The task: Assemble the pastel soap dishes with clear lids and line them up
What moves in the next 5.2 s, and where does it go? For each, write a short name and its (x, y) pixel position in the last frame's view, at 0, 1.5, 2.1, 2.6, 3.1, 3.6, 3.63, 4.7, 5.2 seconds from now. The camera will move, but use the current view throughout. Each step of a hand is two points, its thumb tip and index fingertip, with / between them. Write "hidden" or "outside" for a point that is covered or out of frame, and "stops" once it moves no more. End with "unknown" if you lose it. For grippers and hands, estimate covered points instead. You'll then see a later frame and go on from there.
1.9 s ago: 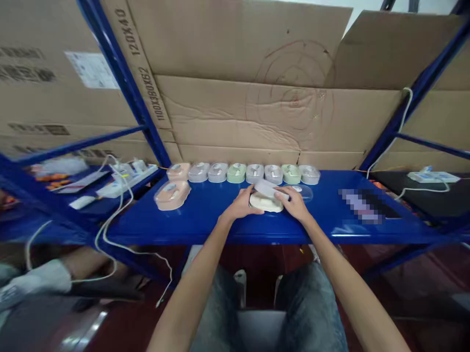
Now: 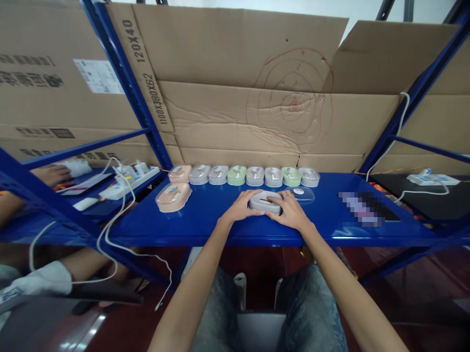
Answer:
lavender slotted soap dish cover: (265, 202) (264, 199) (266, 202) (265, 203) (265, 202) (265, 202) (265, 202) (223, 198) (202, 196)
clear oval lid: (302, 195) (290, 194) (268, 199) (265, 200) (265, 199) (264, 197) (264, 197) (223, 194) (201, 192)
left hand: (265, 213)/(264, 191) (263, 212)/(258, 190) (267, 216)/(261, 191) (266, 217)/(262, 192) (268, 210)/(263, 188) (263, 204)/(263, 188) (262, 203)/(263, 188) (230, 209)/(226, 194) (207, 203)/(207, 191)
right hand: (266, 212)/(267, 198) (288, 200)/(292, 190) (272, 208)/(266, 193) (272, 210)/(264, 197) (272, 210)/(263, 197) (273, 206)/(268, 192) (273, 206)/(268, 192) (281, 206)/(274, 194) (280, 206)/(274, 195)

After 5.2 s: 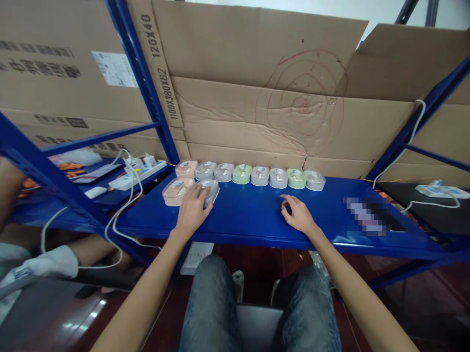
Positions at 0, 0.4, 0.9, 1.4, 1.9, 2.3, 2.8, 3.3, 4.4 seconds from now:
lavender slotted soap dish cover: (315, 181) (315, 181) (313, 180) (316, 185) (317, 183) (317, 183) (317, 183) (316, 183) (293, 199)
clear oval lid: (315, 178) (315, 178) (313, 176) (316, 181) (317, 181) (317, 181) (317, 180) (316, 181) (292, 197)
right hand: (283, 207)/(277, 196) (282, 207)/(277, 198) (306, 194)/(313, 177) (310, 188)/(322, 177) (311, 188)/(320, 180) (311, 188)/(320, 181) (311, 188)/(319, 181) (311, 189)/(322, 181) (294, 210)/(293, 193)

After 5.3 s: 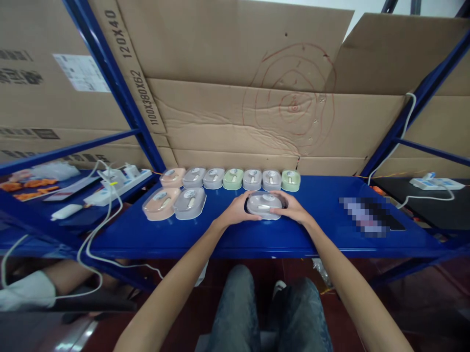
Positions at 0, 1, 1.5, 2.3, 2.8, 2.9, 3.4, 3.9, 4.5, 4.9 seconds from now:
lavender slotted soap dish cover: (264, 205) (264, 207) (263, 208) (285, 187) (292, 195) (291, 194) (276, 200) (265, 207) stops
clear oval lid: (264, 201) (295, 199) stops
left hand: (261, 219)/(257, 191) (261, 220)/(258, 197) (260, 224)/(259, 197) (261, 223)/(258, 200) (260, 223)/(259, 198) (260, 222)/(259, 197) (261, 223)/(257, 189) (262, 224)/(255, 187) (262, 224)/(262, 198) (262, 222)/(261, 196)
right hand: (269, 210)/(269, 193) (300, 206)/(299, 190) (265, 221)/(261, 203) (287, 197)/(290, 185) (294, 205)/(297, 194) (295, 205)/(297, 195) (283, 211)/(283, 198) (273, 217)/(268, 204) (270, 221)/(262, 207) (298, 199)/(299, 191)

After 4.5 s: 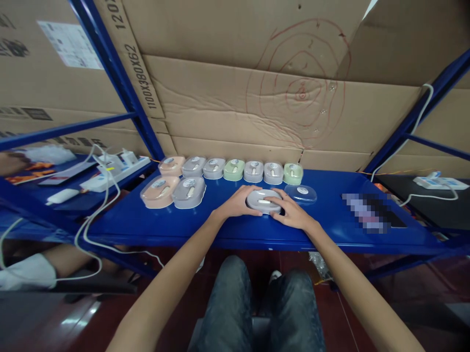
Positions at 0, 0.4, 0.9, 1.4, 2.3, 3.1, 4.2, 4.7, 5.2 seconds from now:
lavender slotted soap dish cover: (264, 201) (264, 200) (263, 199) (264, 200) (266, 202) (266, 202) (266, 202) (264, 207) (229, 195)
clear oval lid: (302, 193) (299, 192) (296, 194) (290, 181) (267, 198) (266, 198) (266, 198) (265, 203) (229, 191)
left hand: (263, 216)/(264, 190) (263, 215)/(263, 189) (262, 213)/(258, 183) (263, 215)/(257, 181) (265, 218)/(260, 181) (265, 214)/(262, 183) (261, 211)/(264, 192) (280, 221)/(273, 204) (230, 205)/(239, 190)
right hand: (271, 214)/(263, 200) (301, 193)/(301, 185) (292, 200)/(294, 189) (296, 189)/(296, 184) (272, 208)/(269, 191) (273, 207)/(269, 191) (269, 214)/(266, 191) (269, 225)/(272, 196) (268, 225)/(273, 189)

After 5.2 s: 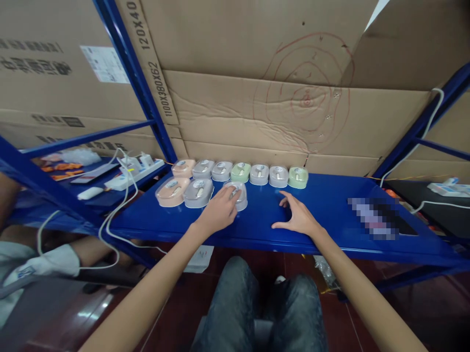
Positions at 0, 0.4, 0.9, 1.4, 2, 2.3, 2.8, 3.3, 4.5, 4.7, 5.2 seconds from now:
lavender slotted soap dish cover: (198, 193) (198, 193) (192, 192) (187, 192) stops
clear oval lid: (198, 189) (198, 189) (192, 188) (187, 188) stops
lavender slotted soap dish cover: (235, 196) (221, 192) (219, 192) (215, 194) (212, 194) stops
clear oval lid: (235, 192) (221, 188) (219, 188) (215, 190) (212, 190) stops
green slotted soap dish cover: (298, 177) (298, 177) (298, 177) (298, 177) (298, 177) (298, 177) (303, 187) (280, 201) (273, 204) stops
clear oval lid: (298, 174) (298, 174) (298, 174) (298, 174) (298, 174) (298, 174) (303, 184) (280, 197) (310, 187) stops
pink soap dish with clear lid: (172, 192) (172, 192) (168, 192) (162, 192) stops
left hand: (236, 205)/(245, 192) (227, 204)/(228, 190) (228, 201)/(224, 187) (221, 202)/(219, 188) (219, 202)/(214, 186) (235, 202)/(231, 183) (265, 199)/(269, 193) (268, 209)/(266, 184) (267, 217)/(267, 195) stops
right hand: (272, 227)/(278, 191) (272, 225)/(277, 192) (272, 223)/(277, 192) (272, 223)/(277, 193) (289, 193)/(299, 177) (289, 193)/(297, 177) (298, 191)/(311, 181) (279, 211)/(278, 192) (304, 190)/(317, 186) (303, 190)/(319, 184) (278, 218)/(276, 193)

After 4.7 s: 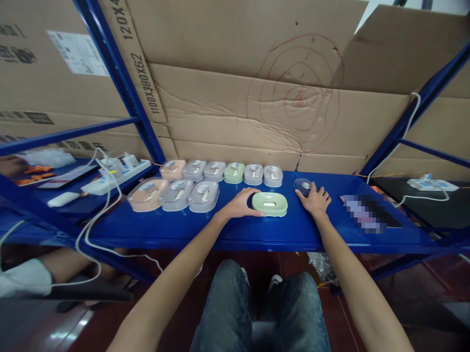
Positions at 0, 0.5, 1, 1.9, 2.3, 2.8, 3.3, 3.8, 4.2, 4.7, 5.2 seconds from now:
green slotted soap dish cover: (269, 203) (270, 204) (271, 203) (292, 191) (289, 192) (288, 194) (288, 193) (286, 191) (270, 201) (268, 203) (267, 204)
cream soap dish base: (269, 214) (269, 214) (269, 214) (265, 205) (265, 204) (266, 205) (266, 204) (266, 205) (262, 211) (265, 214) (266, 215)
left hand: (263, 216)/(263, 195) (264, 217)/(263, 195) (263, 219)/(263, 193) (260, 219)/(260, 199) (262, 219)/(261, 193) (261, 218)/(262, 193) (260, 219)/(261, 194) (261, 219)/(260, 191) (262, 219)/(259, 185) (263, 220)/(261, 187) (263, 221)/(263, 191)
right hand: (297, 189)/(312, 183) (275, 218)/(271, 193) (276, 215)/(272, 199) (288, 197)/(299, 193) (286, 201)/(297, 192) (286, 202)/(295, 189) (285, 202)/(295, 189) (286, 199)/(289, 183) (272, 215)/(269, 192) (271, 217)/(265, 199) (271, 219)/(264, 201)

